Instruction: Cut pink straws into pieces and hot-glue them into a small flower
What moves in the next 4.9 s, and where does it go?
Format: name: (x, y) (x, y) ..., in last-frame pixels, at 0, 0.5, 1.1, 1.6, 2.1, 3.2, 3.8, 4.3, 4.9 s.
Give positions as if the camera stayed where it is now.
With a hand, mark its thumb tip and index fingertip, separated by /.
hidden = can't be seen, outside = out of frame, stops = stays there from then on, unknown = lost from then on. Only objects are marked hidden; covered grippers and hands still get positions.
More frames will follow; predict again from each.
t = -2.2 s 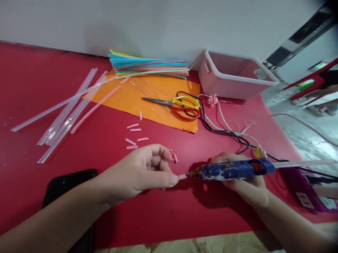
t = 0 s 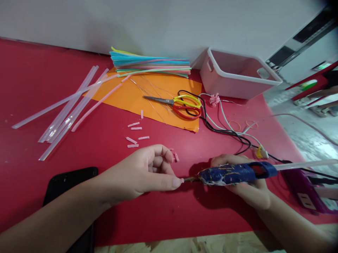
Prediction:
blue hot glue gun: (236, 173) (243, 170) (237, 176) (241, 175) (241, 175) (243, 175) (244, 176) (245, 175) (247, 175)
short pink straw piece: (181, 181) (183, 160) (180, 164) (180, 163) stops
left hand: (183, 182)/(171, 164) (181, 156)/(176, 165) (182, 164)/(175, 171) (179, 160)/(173, 167) (177, 159)/(173, 166) stops
right hand: (227, 183)/(211, 176) (217, 173)/(214, 167) (216, 178)/(209, 176) (219, 176)/(211, 175) (220, 177)/(212, 175) (222, 177)/(213, 175) (222, 177)/(214, 175) stops

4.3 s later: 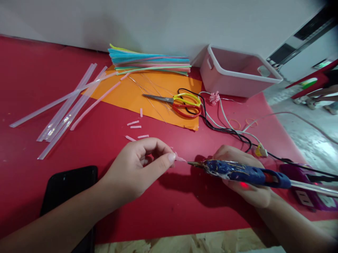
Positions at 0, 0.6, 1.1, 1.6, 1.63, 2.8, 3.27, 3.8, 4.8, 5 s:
blue hot glue gun: (245, 173) (247, 173) (247, 172) (247, 170) (247, 170) (240, 172) (247, 168) (282, 139) hidden hidden
short pink straw piece: (180, 159) (180, 159) (179, 157) (179, 155) (179, 155) (179, 154) (178, 159) (176, 160) (173, 157) (173, 157)
right hand: (221, 175)/(214, 174) (221, 177)/(215, 174) (222, 173)/(217, 173) (221, 170)/(217, 171) (221, 170)/(217, 171) (218, 171)/(214, 172) (219, 165)/(222, 170) (244, 142)/(242, 140) unknown

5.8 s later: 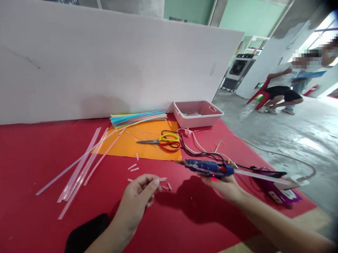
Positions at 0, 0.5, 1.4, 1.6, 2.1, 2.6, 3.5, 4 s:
blue hot glue gun: (208, 168) (211, 185) stops
short pink straw piece: (163, 180) (168, 187) stops
left hand: (162, 178)/(159, 185) (164, 185)/(161, 196) (164, 186)/(160, 196) (164, 185)/(161, 196) (165, 186)/(162, 195) (166, 187)/(163, 196) (164, 184)/(161, 196) (163, 184)/(161, 195)
right hand: (199, 174)/(199, 173) (200, 190)/(199, 193) stops

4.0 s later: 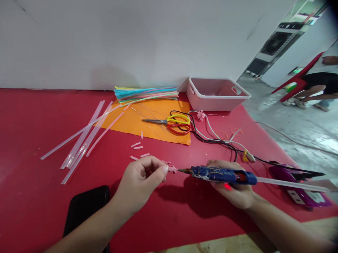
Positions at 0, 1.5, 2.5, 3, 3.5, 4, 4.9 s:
blue hot glue gun: (223, 175) (222, 175) (209, 159) (210, 160) (211, 162) (211, 163) (219, 180)
short pink straw piece: (172, 169) (173, 170) (161, 163) (162, 156) stops
short pink straw piece: (145, 155) (145, 155) hidden hidden hidden (146, 154) (169, 161)
left hand: (168, 167)/(164, 177) (170, 168)/(166, 178) (153, 160)/(153, 163) (154, 153)/(154, 155) (156, 150)/(153, 154) (143, 154)/(143, 153) (171, 161)/(167, 163)
right hand: (209, 178)/(210, 181) (209, 178)/(208, 179) (206, 163)/(204, 159) (208, 166)/(205, 160) (209, 167)/(205, 160) (210, 167)/(205, 161) (203, 181)/(199, 181)

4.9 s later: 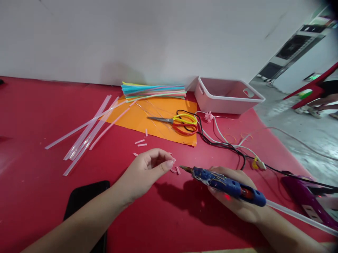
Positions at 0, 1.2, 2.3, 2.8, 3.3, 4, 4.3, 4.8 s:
blue hot glue gun: (227, 186) (227, 182) (231, 189) (231, 190) (231, 191) stops
short pink straw piece: (174, 161) (171, 168) (176, 175) (177, 176) stops
left hand: (176, 161)/(172, 163) (172, 167)/(163, 163) (176, 173)/(160, 168) (176, 173)/(158, 169) (177, 175)/(159, 170) stops
right hand: (209, 185)/(205, 184) (207, 181)/(209, 184) (211, 190)/(207, 188) (213, 191)/(208, 190) (213, 193)/(210, 191) (214, 191)/(213, 192) (214, 191)/(214, 193) (215, 193)/(214, 195)

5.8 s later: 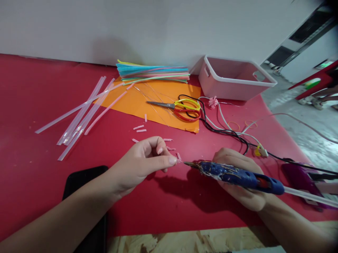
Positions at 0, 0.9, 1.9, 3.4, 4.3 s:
blue hot glue gun: (239, 177) (238, 178) (245, 183) (232, 169) (238, 176)
short pink straw piece: (179, 161) (159, 140) (157, 142) hidden hidden
short pink straw piece: (145, 118) (145, 118) (144, 116) (176, 153) (180, 160)
left hand: (178, 159)/(159, 156) (162, 139)/(157, 141) (142, 123)/(145, 123) (179, 155)/(174, 148) (181, 161)/(168, 157)
right hand: (219, 178)/(216, 177) (222, 181)/(219, 181) (232, 186)/(228, 185) (214, 169)/(217, 175) (217, 175)/(215, 176)

